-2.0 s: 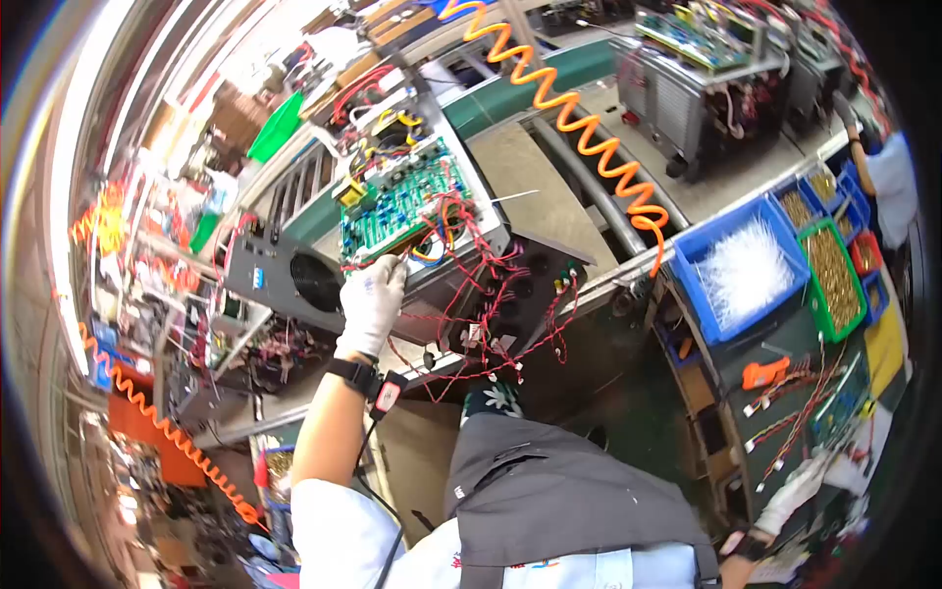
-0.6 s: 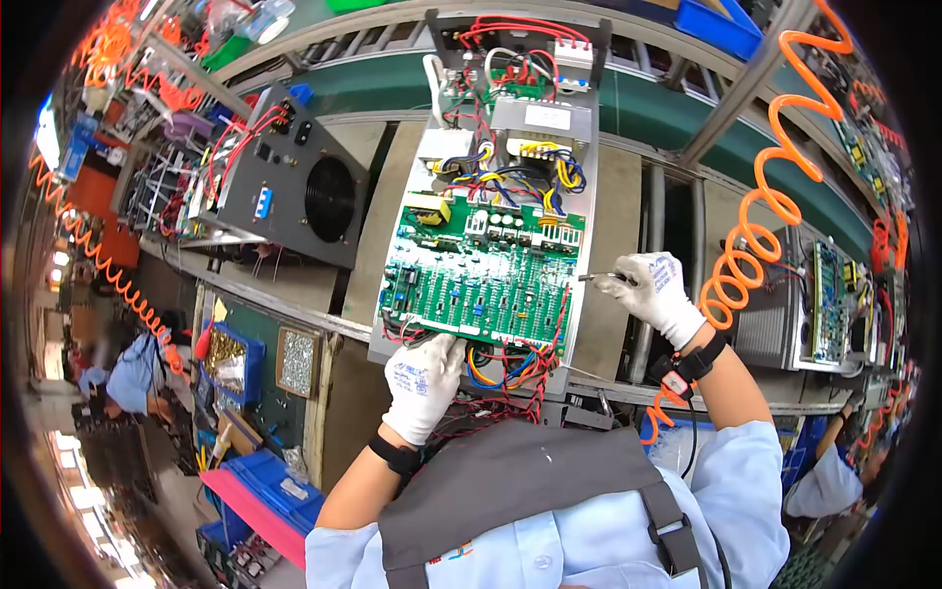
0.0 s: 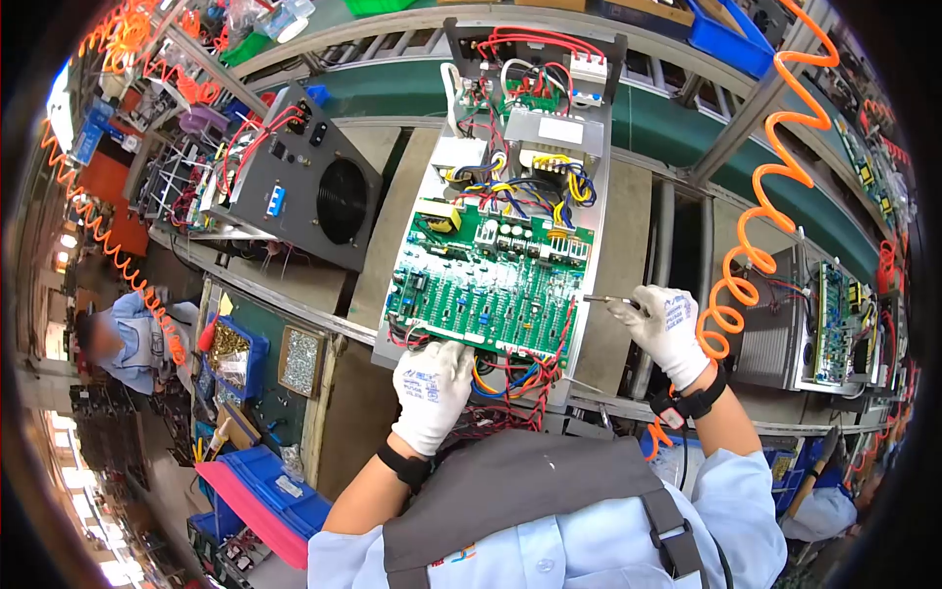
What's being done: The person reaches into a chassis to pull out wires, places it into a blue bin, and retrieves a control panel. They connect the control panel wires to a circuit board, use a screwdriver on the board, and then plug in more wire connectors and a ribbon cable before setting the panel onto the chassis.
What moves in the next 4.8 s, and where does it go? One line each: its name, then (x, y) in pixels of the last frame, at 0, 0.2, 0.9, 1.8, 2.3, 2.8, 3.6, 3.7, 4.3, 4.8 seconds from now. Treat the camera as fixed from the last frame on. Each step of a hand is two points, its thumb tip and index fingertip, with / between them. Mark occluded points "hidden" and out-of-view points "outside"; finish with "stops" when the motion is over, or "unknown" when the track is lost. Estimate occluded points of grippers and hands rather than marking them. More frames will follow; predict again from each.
thin metal screwdriver: (612, 300) (612, 301) (603, 311) (609, 293) (614, 280) (613, 286) (616, 284) (615, 280) (613, 279) (607, 290)
left hand: (468, 352)/(464, 348) (461, 355)/(457, 354) (450, 373)/(444, 370) (465, 355)/(461, 351) (461, 350)/(460, 344) (453, 358)/(454, 347) (464, 353)/(456, 352) (464, 353)/(455, 353) (461, 351)/(455, 352) (465, 362)/(454, 357)
right hand: (609, 307)/(638, 310) (612, 309)/(641, 315) (584, 323)/(607, 313) (600, 304)/(628, 302) (610, 287)/(636, 295) (612, 293)/(637, 309) (617, 290)/(637, 302) (616, 284)/(639, 297) (616, 284)/(639, 292) (597, 285)/(617, 309)

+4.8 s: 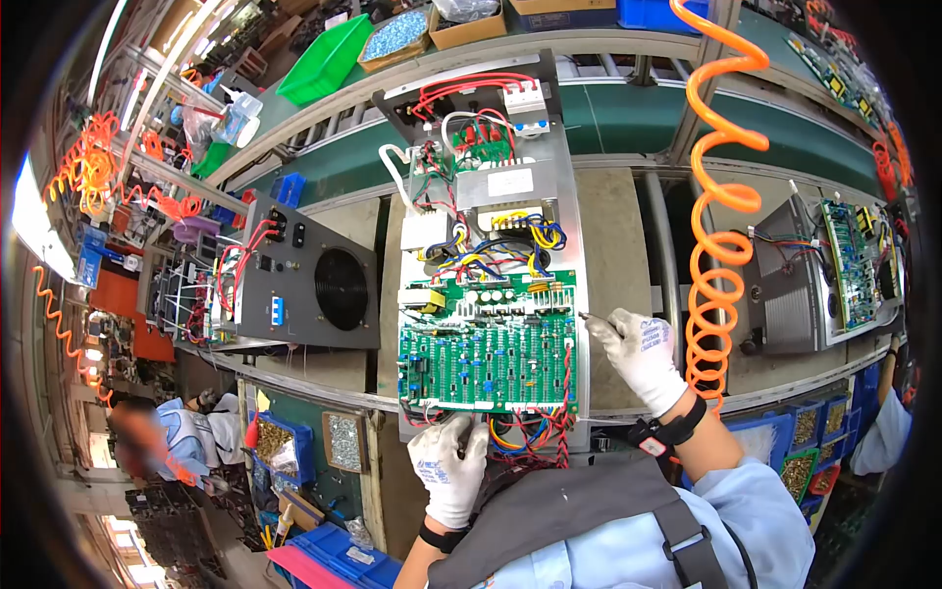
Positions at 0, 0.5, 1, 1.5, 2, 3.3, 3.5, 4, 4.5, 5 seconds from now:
thin metal screwdriver: (602, 324) (609, 319) (609, 330) (609, 332) (644, 395) hidden hidden hidden hidden hidden
gray control panel with knobs and meters: hidden hidden hidden hidden (625, 485) (554, 471) (563, 521) (461, 528) (444, 484) (424, 474)
left hand: (480, 428)/(469, 426) (432, 407)/(432, 398) (457, 245)/(464, 239) (478, 259)/(496, 250) (467, 244)/(472, 238) (473, 240)/(472, 233) (471, 225)/(472, 221) (419, 141)/(424, 113) (389, 92)/(396, 61) (334, 128)/(343, 120)
right hand: (589, 324)/(618, 338) (609, 327)/(630, 334) (606, 337)/(632, 346) (605, 337)/(625, 347) (658, 428)/(667, 438) (547, 496)/(556, 480) (548, 553)/(560, 537) (462, 564)/(451, 568) (425, 511)/(427, 514) (381, 512)/(401, 524)

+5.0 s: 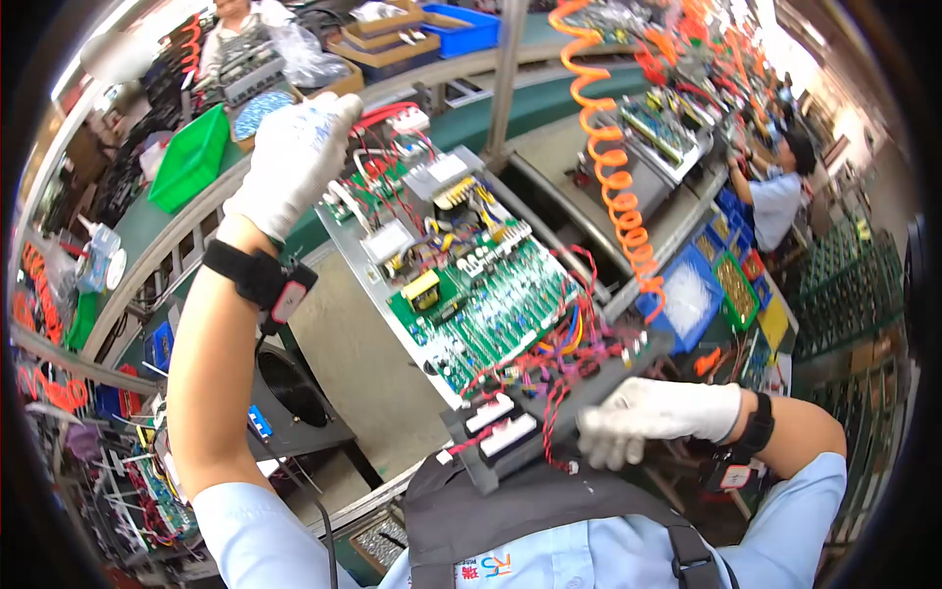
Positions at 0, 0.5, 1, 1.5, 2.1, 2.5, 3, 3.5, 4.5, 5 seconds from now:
gray control panel with knobs and meters: (552, 405) (560, 356) stops
long red-black twisted wire: hidden (346, 224) (375, 170) (377, 156) (369, 209) (360, 206) (368, 205) (345, 213) (368, 213) (358, 218)
left hand: (341, 126)/(346, 119) (274, 221)/(278, 214) (338, 149)/(341, 136) (345, 157)/(343, 143) (362, 216)/(364, 202) (359, 220)/(363, 202) (363, 218)/(368, 204) (349, 229)/(352, 227) (361, 230)/(362, 234) (359, 232)/(360, 233)
right hand: (587, 417)/(590, 446) (396, 201)/(383, 196) (382, 169)/(378, 169) (368, 133)/(366, 145) (369, 199)/(369, 195) (363, 198)/(367, 198) (363, 201)/(364, 195) (354, 194)/(345, 189) (372, 184)/(371, 183) (338, 204)/(346, 189)

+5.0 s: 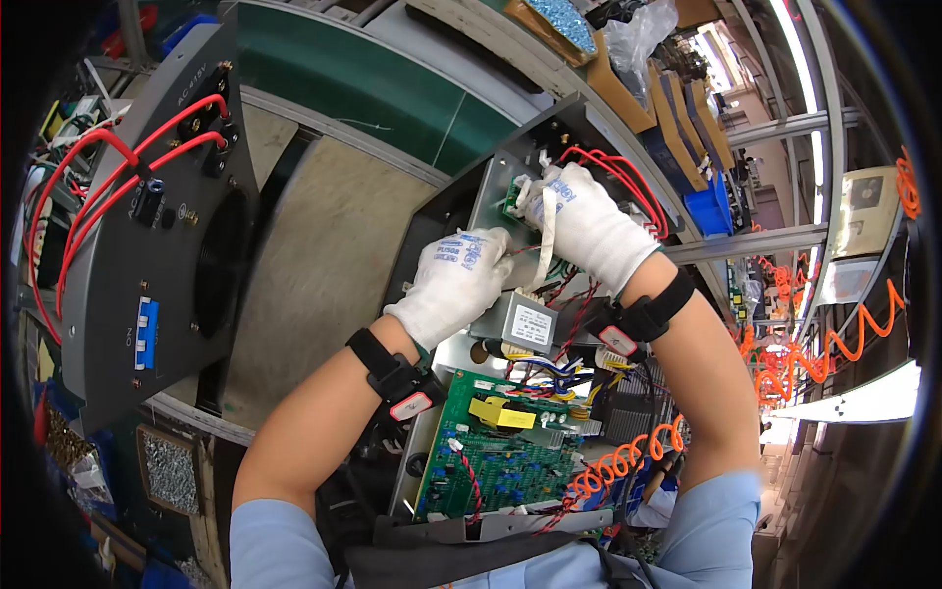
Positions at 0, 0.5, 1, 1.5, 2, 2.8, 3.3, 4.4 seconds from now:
gray control panel with knobs and meters: (497, 526) (497, 526) (497, 526) (497, 526) (497, 526) (497, 526) (497, 526) (449, 577)
long red-black twisted wire: (524, 249) (527, 243) (525, 232) (521, 227) (525, 229) (523, 227) (536, 233) hidden
left hand: (507, 262)/(498, 255) (509, 258)/(497, 250) (500, 254)/(496, 242) (501, 256)/(496, 246) (500, 257)/(496, 247) (501, 259)/(498, 249) (500, 261)/(497, 250) outside
right hand: (524, 205)/(542, 200) (537, 221)/(542, 208) (534, 241)/(540, 231) (534, 224)/(536, 214) (538, 230)/(536, 213) (537, 221)/(534, 208) (573, 226)/(572, 209) outside/(574, 588)

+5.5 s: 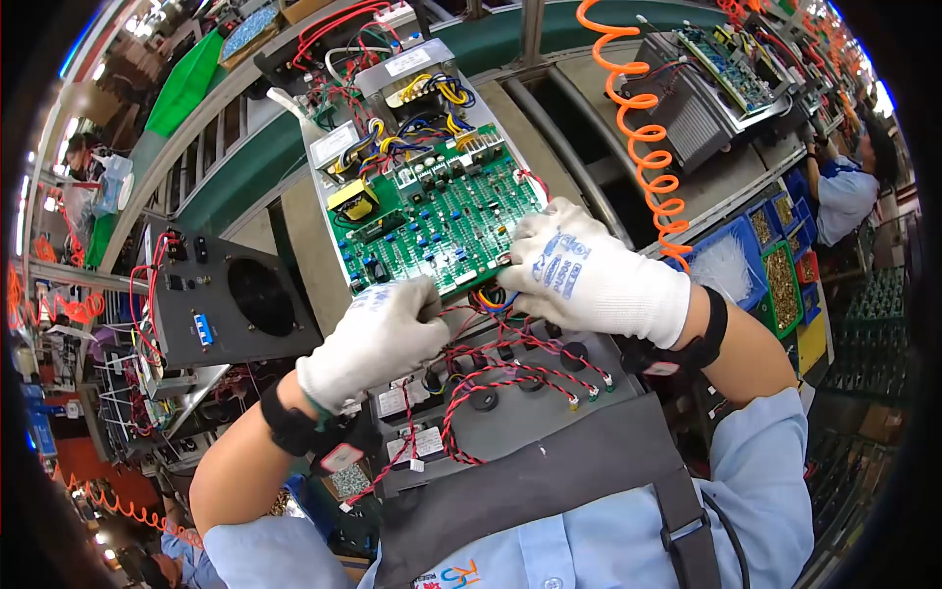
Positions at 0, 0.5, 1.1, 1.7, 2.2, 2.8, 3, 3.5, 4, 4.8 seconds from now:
gray control panel with knobs and meters: (497, 398) (497, 398) (531, 380) (518, 388) (500, 380) stops
red-black lead with white connector: (449, 318) (346, 365) (392, 319) (392, 319) (415, 300) (419, 303) (414, 279) (384, 268) (365, 229) (457, 266)
multicolored ribbon cable with white plug: (434, 342) (434, 342) (434, 342) (434, 342) (434, 342) (482, 344) (478, 305) (454, 326) (436, 301) (457, 294)
left hand: (437, 328)/(429, 326) (309, 387)/(313, 383) (403, 413)/(404, 412) (381, 410)/(377, 410) (407, 329)/(426, 308) (422, 324)/(419, 311) (425, 290)/(423, 277) (429, 369)/(421, 354) (369, 246)/(371, 219) (422, 326)/(441, 327)
right hand: (527, 302)/(524, 279) (609, 280)/(572, 249) (636, 271)/(603, 259) (547, 272)/(518, 258) (510, 319)/(501, 306) (562, 340)/(547, 338) (522, 322)/(514, 306) (463, 310)/(463, 288) (418, 252)/(432, 264) (494, 262)/(494, 250)

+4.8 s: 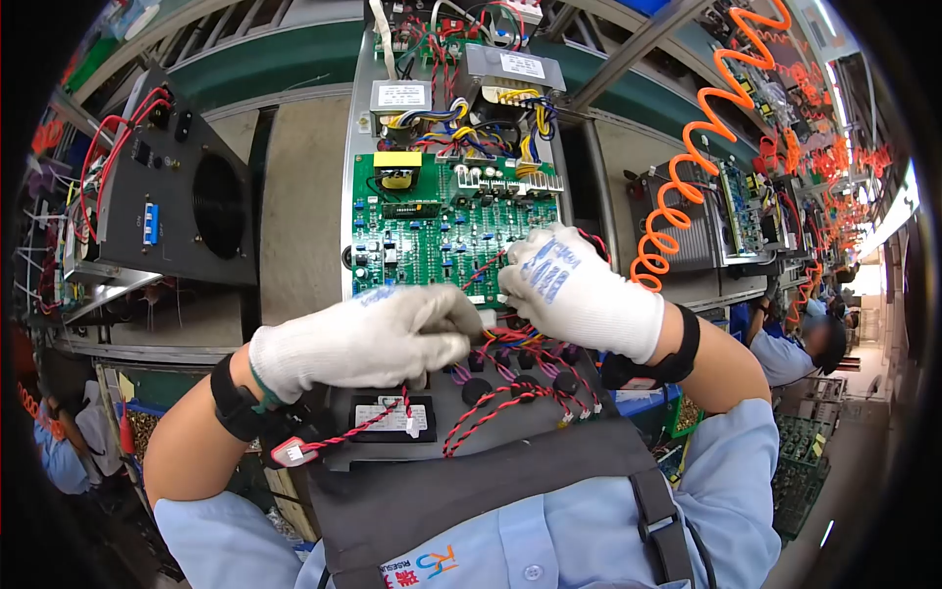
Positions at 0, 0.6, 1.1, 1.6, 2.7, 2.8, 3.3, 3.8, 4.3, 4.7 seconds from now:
red-black meter lead with white connector: (408, 403) (418, 381) (429, 359) (499, 262) (410, 322) (406, 322) (404, 328) (428, 322) hidden hidden
multicolored ribbon cable with white plug: (484, 324) (469, 412) (469, 415) (450, 342) (450, 342) (450, 342) (450, 342) (456, 350) (478, 336) (479, 322)
left hand: (459, 351)/(461, 351) (435, 436)/(442, 430) (412, 475)/(421, 456) (472, 280)/(465, 276) (379, 406)/(402, 398) (379, 404)/(404, 397) (385, 405)/(403, 399) (430, 385)/(447, 378) (450, 321)/(473, 315) (429, 336)/(444, 327)
right hand: (516, 301)/(520, 290) (513, 307)/(516, 297) (476, 373)/(482, 361) (544, 256)/(523, 248) (446, 317)/(450, 305) (441, 317)/(445, 308) (424, 302)/(438, 283) (531, 369)/(532, 353) (533, 343)/(534, 334) (538, 331)/(537, 314)

